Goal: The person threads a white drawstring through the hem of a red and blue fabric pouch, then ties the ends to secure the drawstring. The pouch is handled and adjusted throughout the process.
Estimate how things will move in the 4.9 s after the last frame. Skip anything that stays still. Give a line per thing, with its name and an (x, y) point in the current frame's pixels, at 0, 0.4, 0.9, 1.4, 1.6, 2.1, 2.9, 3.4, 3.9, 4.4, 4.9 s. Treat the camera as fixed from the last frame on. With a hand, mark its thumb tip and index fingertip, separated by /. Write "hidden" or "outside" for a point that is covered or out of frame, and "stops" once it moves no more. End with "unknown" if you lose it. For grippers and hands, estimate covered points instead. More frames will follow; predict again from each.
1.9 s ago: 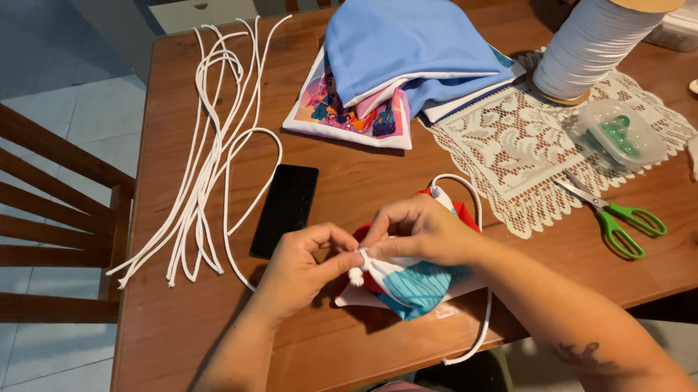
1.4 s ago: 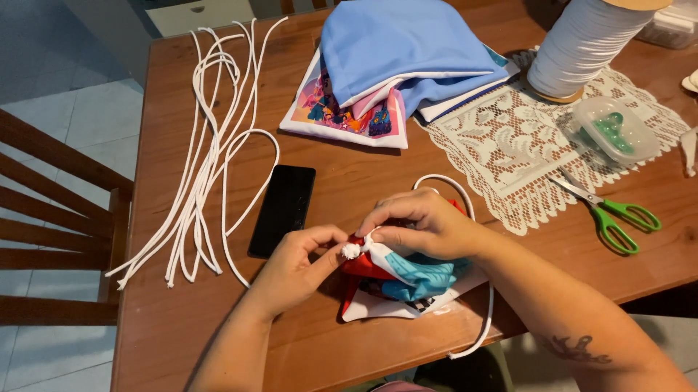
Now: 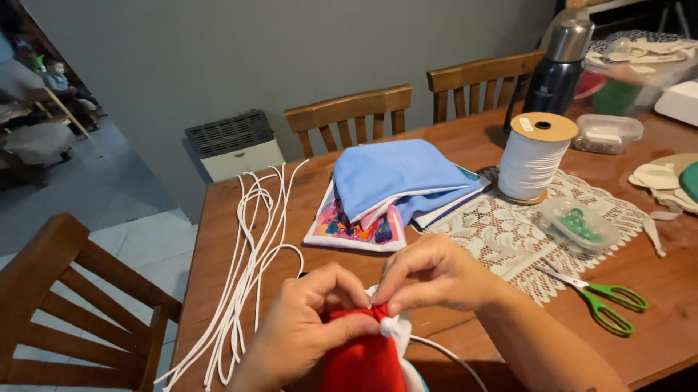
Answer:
red and blue cartoon-print pouch: (369, 357) (367, 349) (375, 362) (385, 340) (388, 323) (381, 355) (381, 351) (385, 366) (388, 341) (397, 352) (399, 363)
white drawstring: (445, 351) (441, 351) (449, 352) (477, 376) (465, 361) (439, 328) (441, 334) (438, 336) (438, 334) (439, 331) (431, 330)
left hand: (377, 323)/(362, 308) (361, 296)/(365, 286) (370, 302)/(365, 293) (344, 290)/(337, 313) (307, 294)/(309, 313) (357, 289)/(365, 301) (351, 286)/(354, 296) (376, 314)/(356, 284) (344, 290)/(342, 305) (358, 290)/(357, 300) (369, 308)/(358, 292)
right hand: (389, 315)/(372, 298) (386, 283)/(379, 283) (394, 309)/(377, 303) (412, 269)/(396, 258) (448, 234)/(438, 218) (384, 290)/(372, 283) (383, 279)/(376, 277) (379, 308)/(368, 310) (403, 269)/(400, 266) (380, 288)/(367, 282) (373, 296)/(367, 300)

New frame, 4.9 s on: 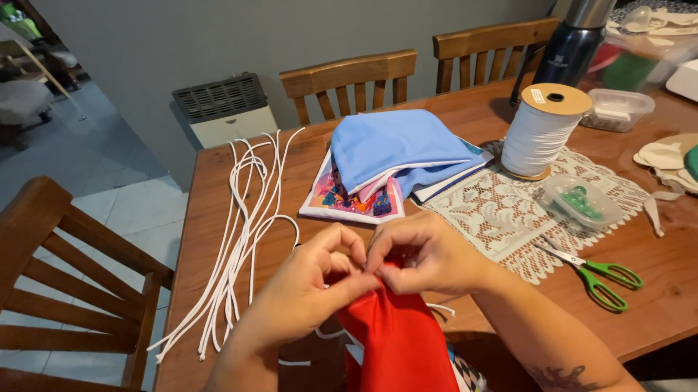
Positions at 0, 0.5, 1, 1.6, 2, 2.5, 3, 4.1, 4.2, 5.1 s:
red and blue cartoon-print pouch: (404, 340) (396, 333) (389, 327) (400, 342) (401, 333) (408, 336) (405, 309) (394, 337) (394, 337) (389, 331)
white drawstring: (438, 307) (331, 323) (331, 321) (339, 341) (336, 319) (348, 330) hidden (326, 352) (325, 352) (315, 351)
left hand: (373, 283)/(361, 266) (357, 251)/(355, 260) (364, 276)/(332, 263) (379, 310)/(350, 285) (363, 283)/(362, 299) (382, 273)/(371, 288) (289, 300)/(289, 320) (385, 278)/(353, 262) (385, 279)/(352, 265) (364, 262)/(365, 272)
right hand: (377, 271)/(371, 275) (375, 254)/(369, 254) (373, 286)/(365, 275) (390, 315)/(370, 292) (387, 300)/(390, 288) (404, 306)/(379, 265) (571, 206)/(521, 201) (388, 297)/(375, 281) (388, 295)/(374, 280) (388, 257)/(389, 259)

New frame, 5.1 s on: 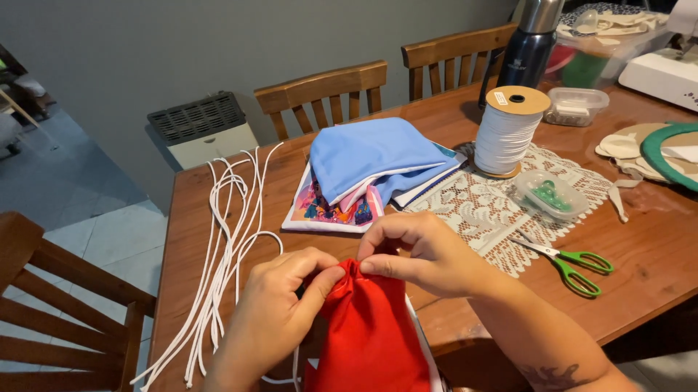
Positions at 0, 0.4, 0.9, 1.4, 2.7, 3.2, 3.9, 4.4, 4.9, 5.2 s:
red and blue cartoon-print pouch: (369, 338) (383, 345) (373, 345) (375, 344) (360, 345) (374, 339) (345, 305) (350, 300) (340, 293) (338, 293)
white drawstring: (297, 365) (313, 355) (302, 345) (315, 339) (313, 352) (289, 356) (256, 361) (254, 360) (238, 335) (237, 352)
left hand: (341, 271)/(343, 281) (365, 288)/(337, 265) (350, 276)/(345, 282) (346, 275)/(349, 283) (345, 256)/(356, 259) (351, 279)/(356, 272) (239, 246)/(250, 242) (234, 238)/(249, 235) (203, 239)/(211, 233) (193, 233)/(200, 225)
right hand: (363, 265)/(364, 266) (366, 284)/(355, 280) (366, 277)/(361, 269) (384, 272)/(374, 270) (377, 273)/(365, 268) (387, 267)/(381, 261) (392, 250)/(407, 237) (418, 209)/(417, 220) (435, 186)/(412, 183) (428, 181)/(409, 174)

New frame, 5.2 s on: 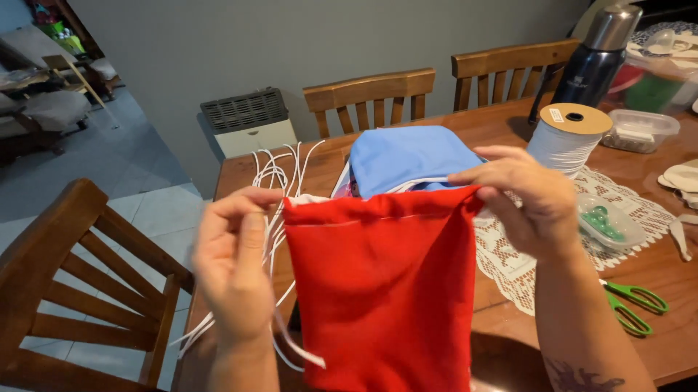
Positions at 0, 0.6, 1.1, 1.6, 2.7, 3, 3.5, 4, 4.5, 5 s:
red and blue cartoon-print pouch: (382, 289) (400, 275) (382, 290) (390, 289) (474, 279) (441, 310) (434, 354) (419, 184) (416, 274) (421, 273)
white drawstring: (284, 329) (282, 204) (259, 205) (251, 206) (287, 311) (303, 359) outside (239, 183) (423, 375) outside
metal safety pin: hidden (271, 200) (240, 203) (206, 203) hidden hidden hidden hidden hidden outside
left hand: (255, 214)/(262, 207) (237, 200)/(239, 199) (211, 194)/(212, 194) (186, 201)/(182, 201) (380, 280)/(392, 240) (353, 297)/(354, 286) (331, 353)/(325, 354) (321, 237)/(306, 251) (401, 389)/(407, 363) outside/(390, 382)
right hand: (482, 190)/(462, 181) (509, 193)/(495, 200) (491, 275)/(481, 259) (459, 229)/(453, 210) (539, 196)/(561, 185) (522, 250)/(499, 238) (550, 322)/(525, 306) (560, 151)/(562, 154) (536, 293)/(524, 293) outside/(434, 387)

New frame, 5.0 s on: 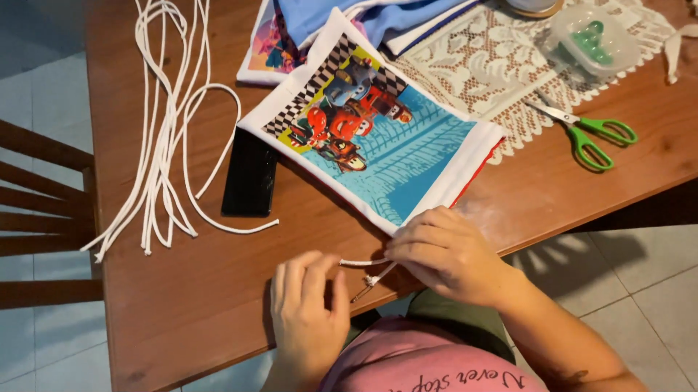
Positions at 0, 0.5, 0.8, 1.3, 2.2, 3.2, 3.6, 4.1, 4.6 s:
white drawstring: (373, 268) (362, 260) (379, 264) (349, 240) (378, 270) (397, 251) (396, 234) (420, 243) (417, 249)
metal safety pin: (361, 293) (371, 281) (372, 273) (385, 269) hidden hidden hidden (315, 272) (315, 272)
left hand: (342, 269)/(340, 257) (362, 284)/(362, 285) (379, 276)/(382, 266) (400, 278)/(397, 270) (369, 268)/(368, 281) (377, 265)/(368, 278) (397, 246)/(383, 213) (411, 251)/(415, 244) (419, 255)/(416, 253)
right hand: (398, 261)/(387, 256) (377, 280)/(374, 273) (390, 277)/(382, 276) (401, 278)/(396, 281) (391, 277)/(382, 272) (413, 241)/(411, 235) (421, 246)/(417, 234) (429, 250)/(431, 247) (430, 250)/(429, 236)

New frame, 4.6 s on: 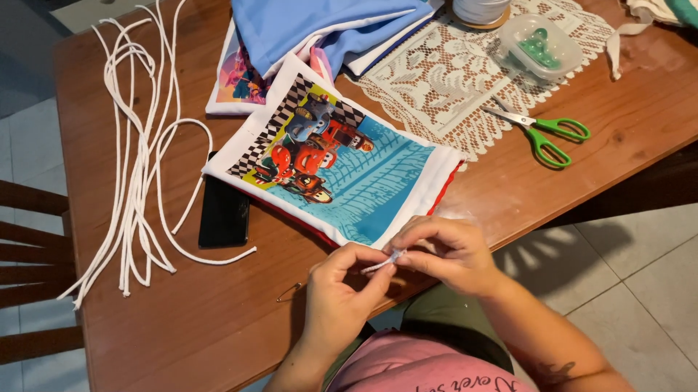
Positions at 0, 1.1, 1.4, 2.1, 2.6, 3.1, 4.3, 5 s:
red and blue cartoon-print pouch: (333, 159) (331, 189) (331, 187) (329, 184) (329, 183) (327, 180) (317, 182) (316, 179)
white drawstring: (387, 260) (456, 261) (448, 257) (444, 258) (439, 260) (439, 261) (408, 249) (397, 258)
left hand: (391, 266)/(387, 264) (451, 268)/(458, 251) (429, 263)/(440, 260) (427, 265)/(437, 268) (421, 262)/(429, 272) (430, 268)/(435, 259) (412, 247)/(411, 246) (396, 266)/(397, 252)
right hand: (400, 260)/(397, 246) (477, 258)/(476, 253) (474, 261)/(466, 218) (462, 256)/(459, 237) (443, 279)/(430, 249) (449, 272)/(434, 252) (422, 286)/(414, 271) (422, 276)/(406, 255)

